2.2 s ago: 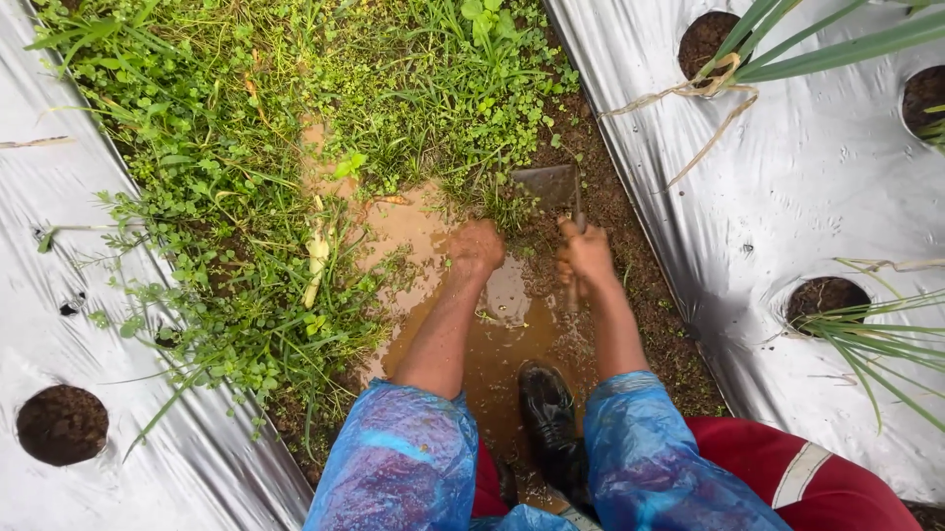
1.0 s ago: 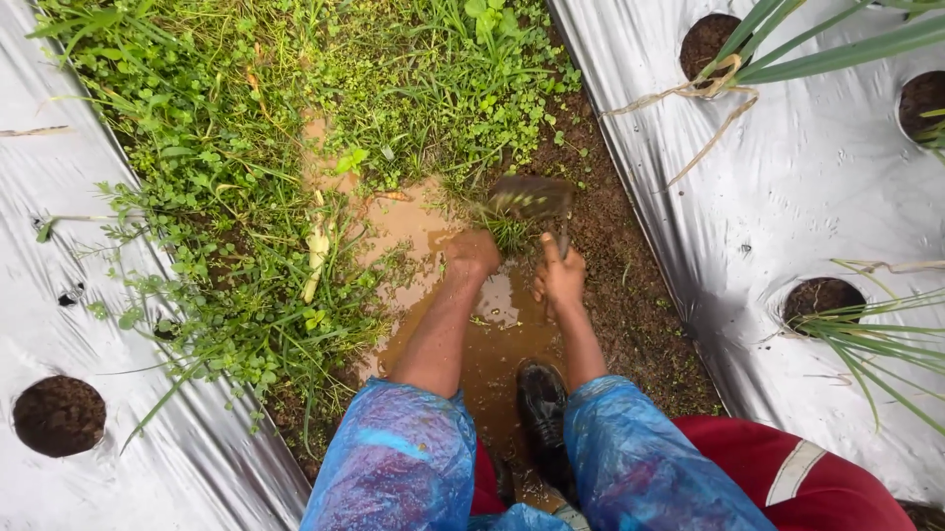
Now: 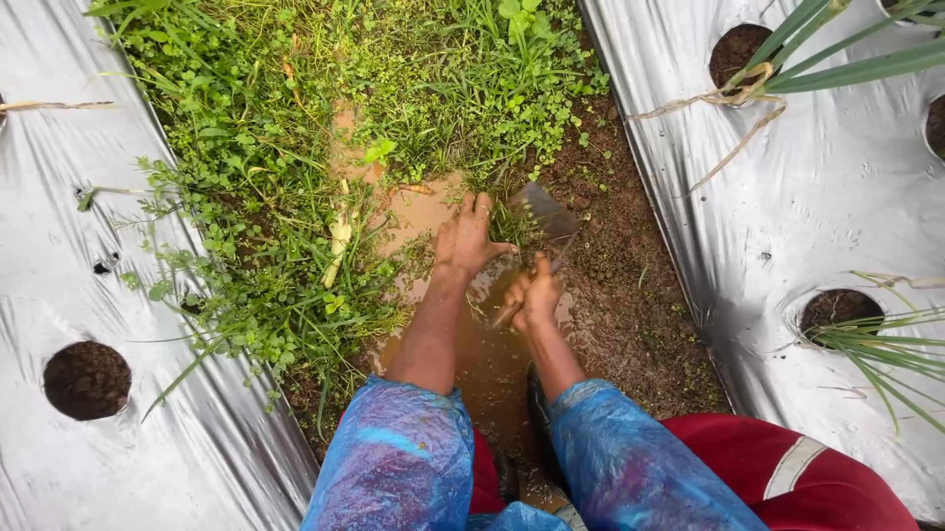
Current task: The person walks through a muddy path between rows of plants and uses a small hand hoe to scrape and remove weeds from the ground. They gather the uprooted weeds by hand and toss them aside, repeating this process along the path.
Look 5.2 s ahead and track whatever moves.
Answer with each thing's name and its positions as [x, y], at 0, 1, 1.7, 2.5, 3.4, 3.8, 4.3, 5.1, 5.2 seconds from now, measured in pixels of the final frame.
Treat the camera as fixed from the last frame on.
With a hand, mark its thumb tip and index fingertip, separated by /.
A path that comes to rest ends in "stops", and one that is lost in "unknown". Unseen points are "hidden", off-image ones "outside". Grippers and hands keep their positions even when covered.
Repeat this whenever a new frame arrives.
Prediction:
small hand hoe with wooden handle: [548, 215] [569, 193] [554, 173] [486, 137] [509, 184] [526, 210] [530, 247] [494, 168] [502, 158]
clump of uprooted green weeds: [506, 227] [508, 233] [512, 239] [512, 234] [513, 243] [513, 253] [508, 259] [492, 247] [494, 248]
left hand: [509, 250]/[483, 210] [481, 238]/[492, 217] [485, 244]/[498, 221] [506, 251]/[500, 209] [495, 247]/[509, 213] [503, 253]/[519, 220] [485, 259]/[510, 229] [473, 250]/[482, 229] [474, 250]/[482, 230]
right hand: [542, 253]/[536, 268] [561, 234]/[559, 248] [551, 215]/[551, 228] [517, 174]/[518, 183] [532, 221]/[531, 231] [538, 253]/[539, 267] [510, 280]/[503, 299] [517, 207]/[517, 218] [520, 203]/[519, 210]

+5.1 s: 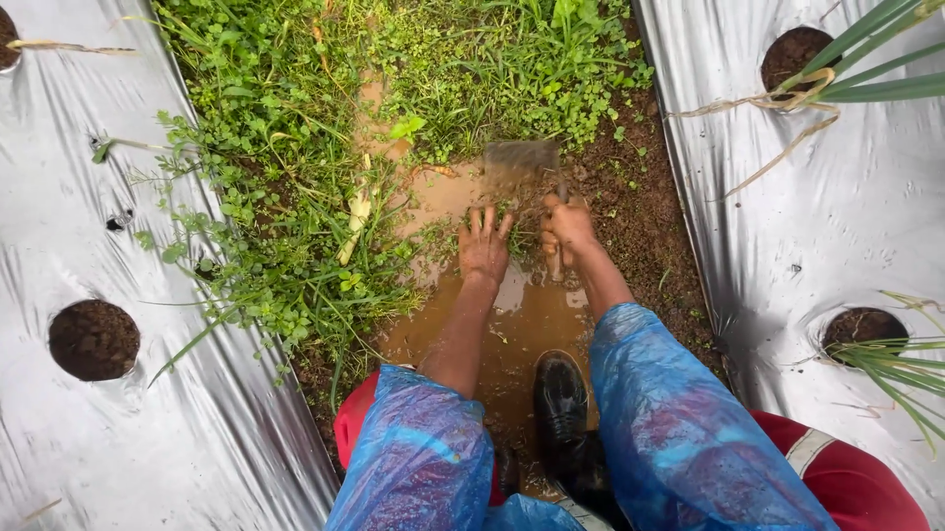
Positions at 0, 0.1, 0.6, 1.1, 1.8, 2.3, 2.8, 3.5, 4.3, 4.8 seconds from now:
small hand hoe with wooden handle: [529, 158] [536, 148] [541, 150] [533, 157] [555, 174] [563, 160] [575, 158] [501, 168] [613, 240] [549, 194]
clump of uprooted green weeds: [514, 239] [515, 239] [515, 239] [516, 242] [516, 242] [516, 246] [515, 242] [512, 243] [505, 254] [502, 264]
left hand: [495, 240]/[505, 220] [496, 240]/[504, 220] [496, 241]/[505, 220] [494, 241]/[507, 218] [494, 237]/[514, 206] [495, 240]/[516, 208] [493, 241]/[516, 205] [502, 251]/[521, 222] [498, 280]/[543, 269] [508, 302]/[516, 242]
right hand: [547, 200]/[547, 212] [550, 197]/[549, 203] [554, 192]/[552, 198] [551, 208]/[550, 216] [560, 222]/[562, 231] [551, 211]/[551, 220] [559, 214]/[559, 221] [530, 208]/[532, 221] [586, 282]/[585, 293] [538, 251]/[533, 264]

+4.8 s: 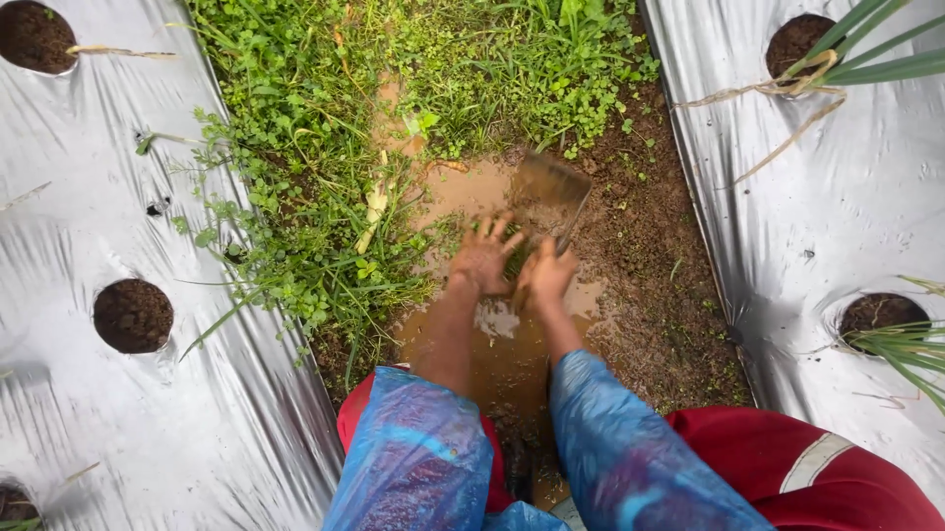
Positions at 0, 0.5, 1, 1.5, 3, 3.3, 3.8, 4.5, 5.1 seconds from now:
small hand hoe with wooden handle: [557, 184] [549, 165] [496, 180] [512, 178] stops
clump of uprooted green weeds: [511, 254] [490, 233] stops
left hand: [518, 291]/[525, 233] [505, 254]/[519, 231] [498, 244]/[522, 205] [630, 232]/[608, 227] [702, 348]/[692, 340] [697, 354]/[688, 353] [698, 368]/[700, 346] [696, 364]/[703, 366] [641, 358]/[647, 328]
right hand: [547, 241]/[542, 254] [559, 205]/[559, 212] [536, 217]/[543, 224] [577, 125]/[589, 128] [577, 173]/[583, 167] [577, 171]/[584, 165] [572, 181]/[573, 173] [571, 179]/[575, 166] [569, 128]/[569, 134]

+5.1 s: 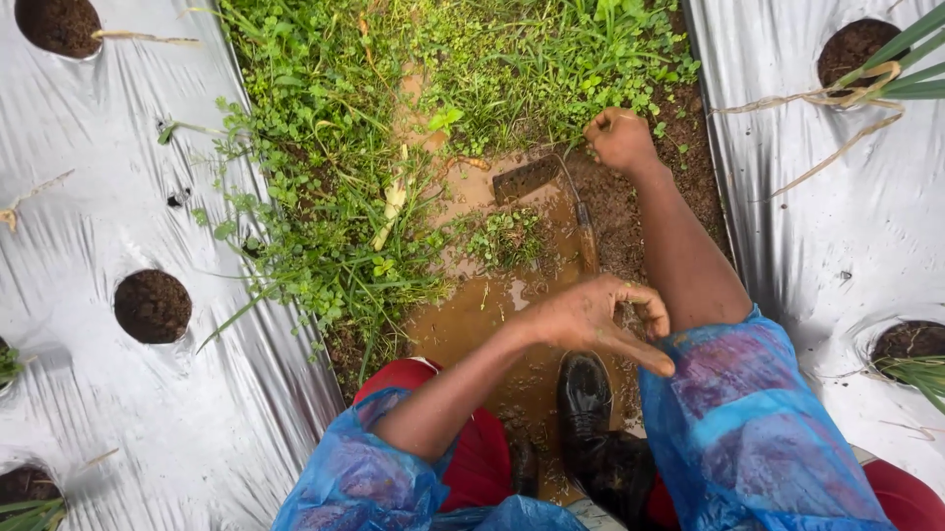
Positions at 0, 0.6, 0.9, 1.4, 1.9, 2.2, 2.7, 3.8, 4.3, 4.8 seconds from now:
small hand hoe with wooden handle: [532, 177] [532, 177] [532, 177] [532, 177] [532, 177] [529, 175] [461, 185] [450, 198] [445, 197] [461, 192]
left hand: [658, 374]/[665, 342] [689, 369]/[687, 337] [720, 393]/[711, 348] [688, 373]/[671, 374] [573, 245]/[559, 221] [516, 279]/[518, 211] [507, 264]/[510, 225] [541, 263]/[512, 226] [518, 257]/[517, 223] [521, 256]/[520, 229]
right hand: [594, 125]/[593, 130] [612, 121]/[612, 126] [618, 122]/[621, 130] [629, 97]/[629, 105] [574, 154]/[588, 168] [556, 233]/[577, 240] [505, 226]/[519, 227] [507, 222]/[519, 220] [501, 221]/[512, 219] [513, 209]/[526, 210]

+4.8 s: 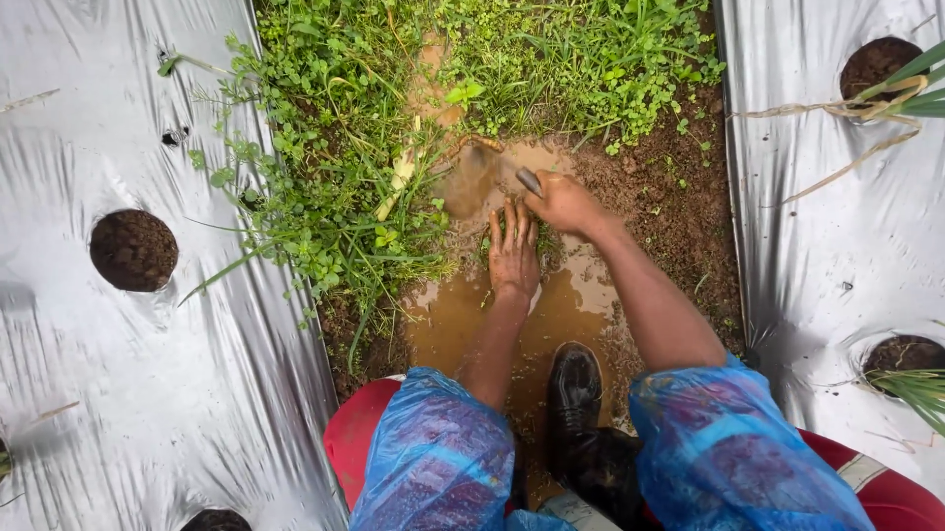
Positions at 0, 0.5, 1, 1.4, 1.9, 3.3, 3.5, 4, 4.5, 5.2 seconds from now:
small hand hoe with wooden handle: [475, 177] [485, 215] [522, 193] [572, 188] [539, 169] [543, 181] [551, 208] [530, 261] [532, 241] outside
clump of uprooted green weeds: [523, 240] [519, 242] [529, 235] [537, 243] [530, 247] [533, 262] [535, 255] [528, 263] [522, 235] hidden
left hand: [529, 249]/[530, 222] [526, 248]/[532, 218] [564, 264]/[535, 220] [553, 276]/[548, 218] [540, 270]/[550, 228] [533, 292]/[548, 231] [538, 289]/[556, 233] [513, 286]/[541, 247] [502, 258]/[533, 217] outside
right hand: [526, 200]/[538, 202] [547, 231]/[559, 228] [573, 214]/[571, 246] [594, 237]/[569, 253] [568, 216]/[552, 236] [580, 215]/[567, 239] [580, 251]/[568, 273] [530, 291]/[516, 308] [534, 276]/[524, 308] unknown

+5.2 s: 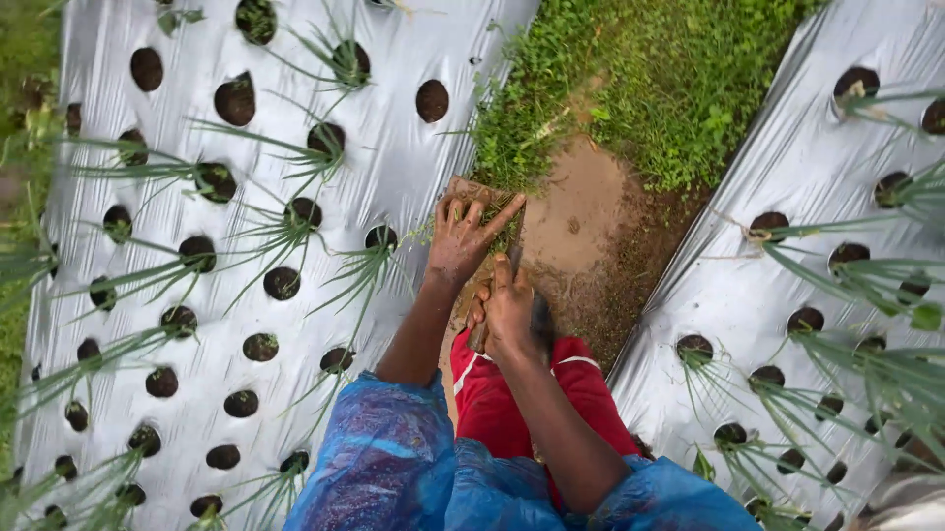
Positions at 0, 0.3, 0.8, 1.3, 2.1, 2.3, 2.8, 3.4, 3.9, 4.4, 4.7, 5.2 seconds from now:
small hand hoe with wooden handle: [495, 204] [440, 250] [333, 405] outside outside outside outside outside outside outside outside outside
clump of uprooted green weeds: [489, 223] [457, 264] [377, 387] outside outside outside outside outside outside outside outside outside
left hand: [481, 226]/[519, 199] [451, 272]/[474, 236] [384, 390]/[374, 371] outside outside outside outside outside outside outside outside outside
right hand: [503, 252]/[496, 273] [474, 294]/[475, 314] [375, 420]/[392, 430] outside outside outside outside outside outside outside outside outside

